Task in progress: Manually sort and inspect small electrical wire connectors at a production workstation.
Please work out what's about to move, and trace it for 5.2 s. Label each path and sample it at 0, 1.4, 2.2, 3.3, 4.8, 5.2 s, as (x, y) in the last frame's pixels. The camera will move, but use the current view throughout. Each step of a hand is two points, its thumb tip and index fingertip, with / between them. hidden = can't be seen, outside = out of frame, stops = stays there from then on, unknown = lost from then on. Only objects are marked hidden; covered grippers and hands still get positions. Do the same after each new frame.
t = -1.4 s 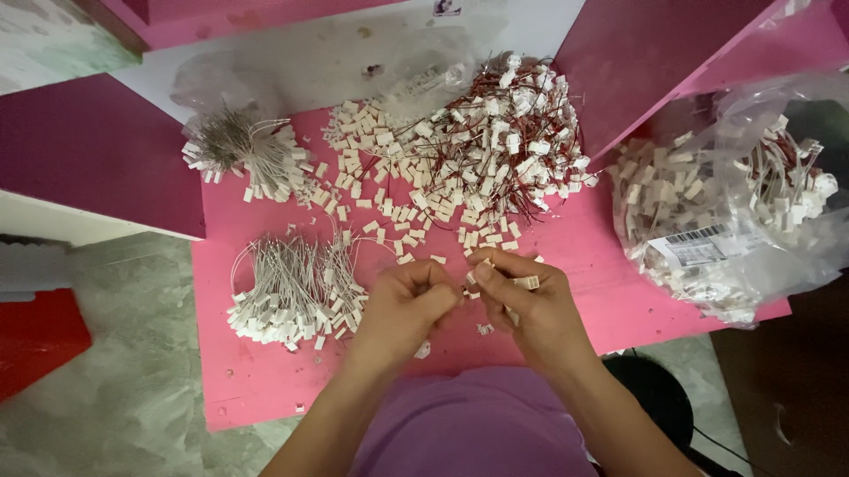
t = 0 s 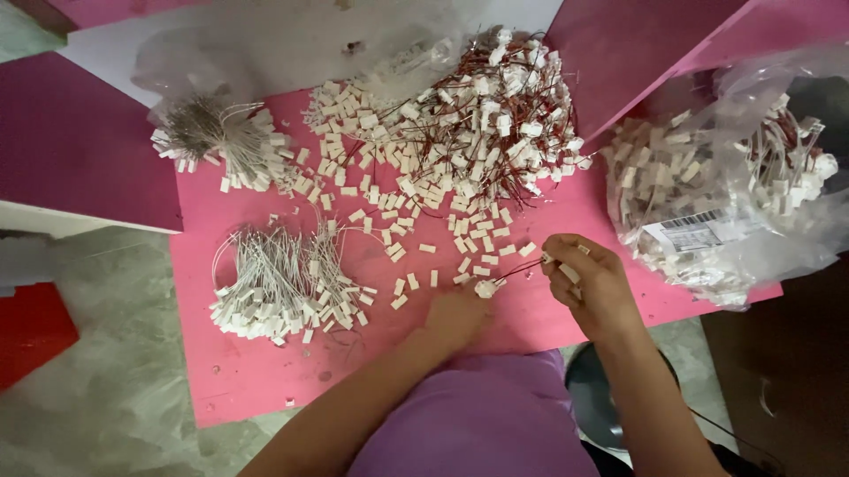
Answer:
red and black wire lead with white connectors: (517, 270) (464, 271) (450, 291) (435, 347) (473, 319) (470, 320)
white wire lead with white plug: hidden hidden hidden (396, 288) (412, 364) (408, 354)
handful of cream connector housings: (570, 274) (531, 263) (500, 280) (442, 310) (511, 257) (510, 263)
left hand: (488, 317)/(481, 302) (472, 281)/(470, 257) (450, 299)/(451, 284) (388, 307)/(389, 287) (434, 303)/(440, 303) (426, 301)/(438, 308)
right hand: (557, 247)/(549, 247) (499, 255)/(500, 262) (469, 278)/(468, 284) (416, 285)/(409, 291) (464, 254)/(458, 261) (467, 257)/(459, 268)

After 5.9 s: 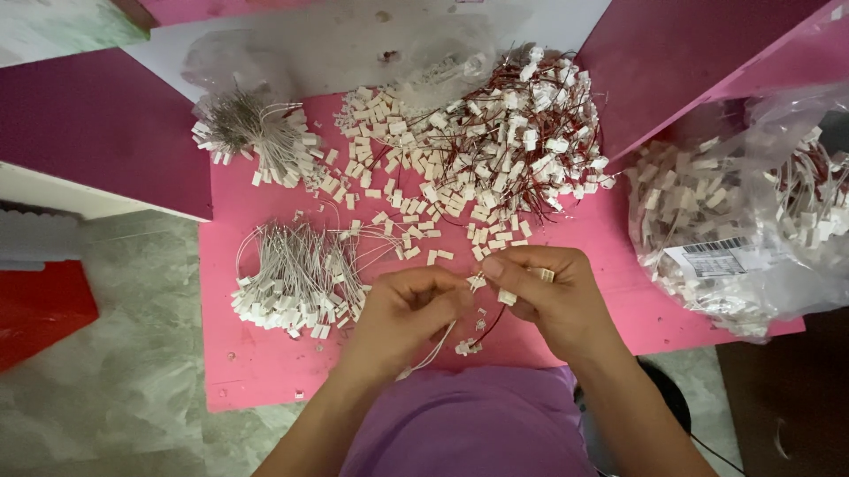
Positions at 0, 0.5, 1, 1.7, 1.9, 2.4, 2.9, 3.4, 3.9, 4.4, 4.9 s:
red and black wire lead with white connectors: (492, 325) (479, 326) (480, 293) (472, 288) (476, 279) (481, 281) (541, 287) (500, 315) (494, 306) (504, 276) (507, 290)
white wire lead with white plug: (439, 344) (458, 282) (474, 292) hidden hidden hidden (514, 291) (487, 328) (485, 315) hidden hidden
handful of cream connector housings: (543, 276) (537, 276) (540, 275) (516, 289) (523, 280) (534, 283) (596, 285) (544, 295) (536, 296) (559, 279) (553, 287)
left hand: (461, 301)/(470, 304) (449, 294)/(457, 297) (465, 308)/(459, 315) (472, 298)/(469, 307) (471, 292)/(471, 298) (472, 288)/(477, 297) (483, 318)/(495, 304) (505, 264)/(512, 251) (503, 279)/(504, 258) (502, 288)/(504, 267) (502, 296)/(504, 280)
right hand: (496, 265)/(488, 269) (491, 264)/(478, 269) (493, 254)/(479, 264) (466, 265)/(463, 261) (477, 257)/(471, 256) (496, 271)/(481, 271) (587, 254)/(575, 264) (526, 270)/(508, 278) (517, 267)/(507, 273) (523, 262)/(522, 269) (520, 278)/(516, 287)

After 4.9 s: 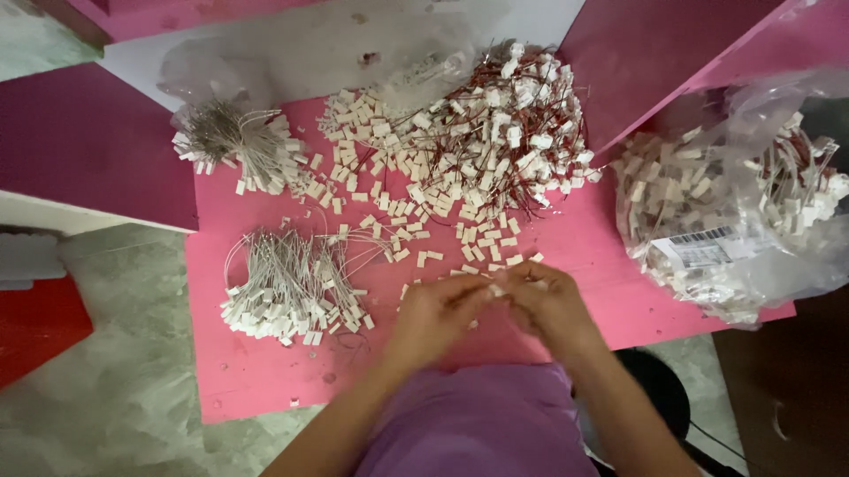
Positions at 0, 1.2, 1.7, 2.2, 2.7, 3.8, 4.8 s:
red and black wire lead with white connectors: (492, 290) hidden hidden (566, 251) stops
red and black wire lead with white connectors: hidden (453, 247) (466, 291) (433, 304) (432, 306) (432, 310) (435, 314)
handful of cream connector housings: (537, 285) hidden (533, 246) (515, 279) (507, 292) (513, 305) (505, 301)
left hand: (487, 297)/(489, 280) (461, 222)/(464, 227) (480, 262)/(488, 259) (464, 281)/(460, 288) (463, 277)/(464, 283) (458, 287)/(460, 295) (459, 281)/(460, 288)
right hand: (504, 277)/(501, 287) (502, 231)/(485, 235) (499, 232)/(492, 241) (508, 249)/(484, 234) (500, 267)/(470, 238) (490, 271)/(488, 264) (492, 252)/(479, 247)

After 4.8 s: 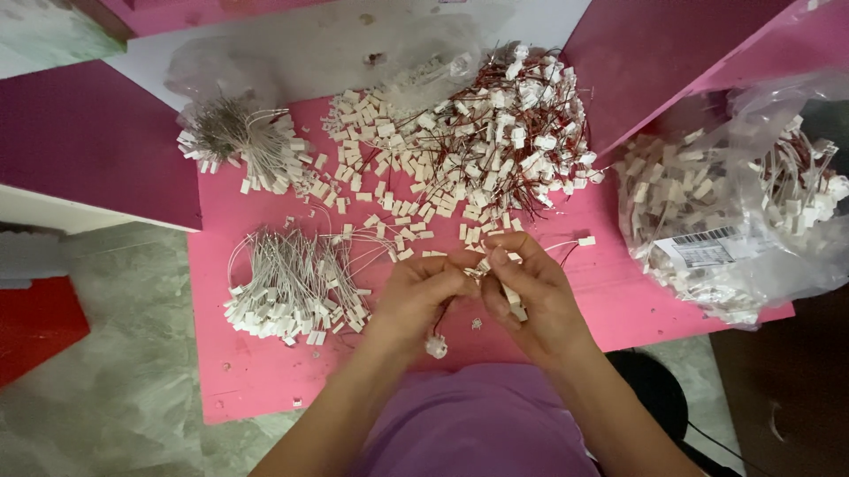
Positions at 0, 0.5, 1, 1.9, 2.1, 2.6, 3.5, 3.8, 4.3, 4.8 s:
red and black wire lead with white connectors: (443, 313) (460, 280) (463, 278) (475, 290) (477, 291) (511, 273) (511, 261) (512, 255) (509, 251) (516, 253)
handful of cream connector housings: (513, 299) (525, 287) (519, 311) (523, 287) (528, 291) (565, 279) (559, 266) (555, 258) (553, 252) (561, 255)
left hand: (467, 280)/(468, 287) (463, 285)/(468, 287) (455, 291)/(461, 295) (381, 316)/(373, 313) (403, 281)/(400, 283) (482, 327)/(483, 309) (398, 68)/(405, 63) (426, 34)/(431, 29) (435, 80)/(436, 73) (440, 56)/(436, 49)
right hand: (501, 251)/(487, 246) (489, 270)/(476, 255) (494, 260)/(473, 265) (509, 256)/(504, 267) (509, 261)/(504, 269) (553, 245)/(548, 256) (553, 235)/(540, 245) (546, 231)/(534, 242) (544, 226)/(533, 235) (552, 234)/(542, 244)

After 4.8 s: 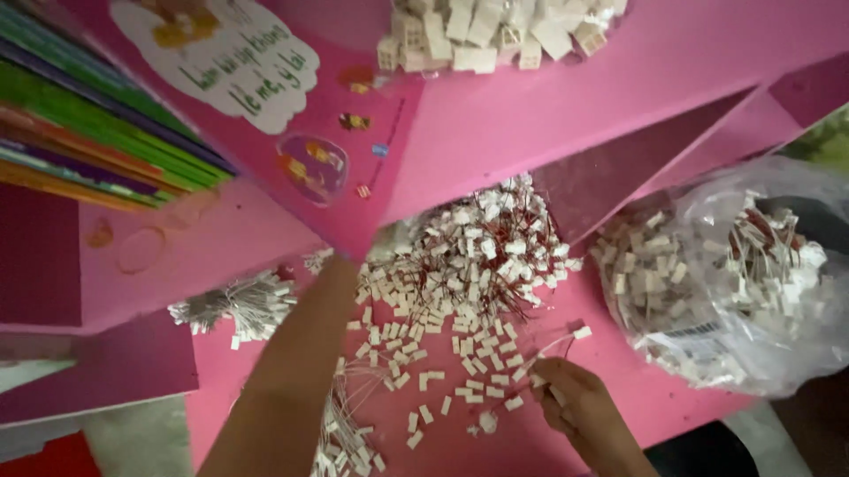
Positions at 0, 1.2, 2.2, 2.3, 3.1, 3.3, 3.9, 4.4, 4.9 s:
red and black wire lead with white connectors: (511, 397) (537, 429) outside outside (492, 449) (493, 448) (478, 451) (495, 468) outside
handful of cream connector housings: (557, 396) (587, 442) (553, 466) (553, 467) (550, 461) hidden hidden hidden (476, 447)
left hand: (408, 213)/(405, 204) (447, 422)/(450, 421) (503, 448)/(507, 426) (503, 442)/(503, 415) (492, 466)/(491, 436) (494, 468)/(491, 439) (385, 405)/(381, 401) (411, 375)/(412, 360) (397, 410)/(395, 395)
right hand: (543, 373)/(536, 383) (571, 406)/(566, 416) (526, 431)/(518, 439) (527, 432)/(518, 441) (520, 429)/(524, 436) (515, 426)/(521, 435) (506, 419)/(502, 433) (511, 411)/(505, 430) (440, 422)/(433, 427)

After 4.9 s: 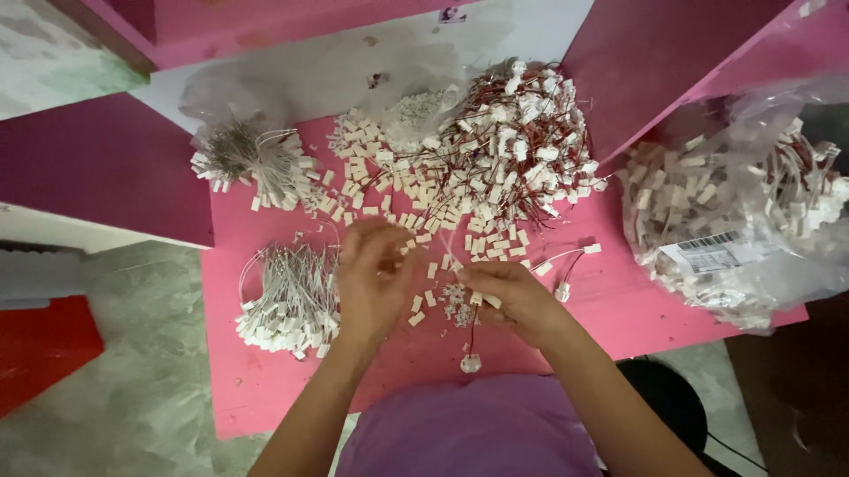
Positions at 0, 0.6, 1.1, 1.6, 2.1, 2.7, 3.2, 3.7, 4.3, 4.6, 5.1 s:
red and black wire lead with white connectors: (472, 331) (465, 360) (511, 321) (508, 313) (498, 319) (500, 293) (490, 292) (488, 294) (495, 292) (543, 297) (500, 342)
white wire lead with white plug: (447, 248) (440, 275) (448, 328) (497, 277) (491, 277) (495, 291) (436, 345) (465, 327) (500, 307) (514, 298) (488, 349)
handful of cream connector housings: (492, 301) hidden hidden (557, 280) hidden hidden hidden (530, 292) hidden hidden hidden
left hand: (424, 256)/(422, 244) (439, 238)/(449, 239) (478, 282)/(490, 287) (493, 291)/(493, 283) (488, 284)/(491, 288) (486, 304)/(479, 311) (479, 304)/(477, 314) (486, 300)/(479, 311) (490, 295)/(484, 296) (473, 336)/(475, 329) (493, 314)/(492, 301)
right hand: (462, 275)/(451, 283) (449, 319)/(446, 316) (517, 262)/(504, 262) (516, 263)/(510, 264) (514, 267)/(506, 271) (525, 255)/(510, 276) (500, 268)/(491, 281) (493, 273)/(484, 279) (500, 270)/(492, 277) (563, 255)/(554, 274) (506, 302)/(504, 313)

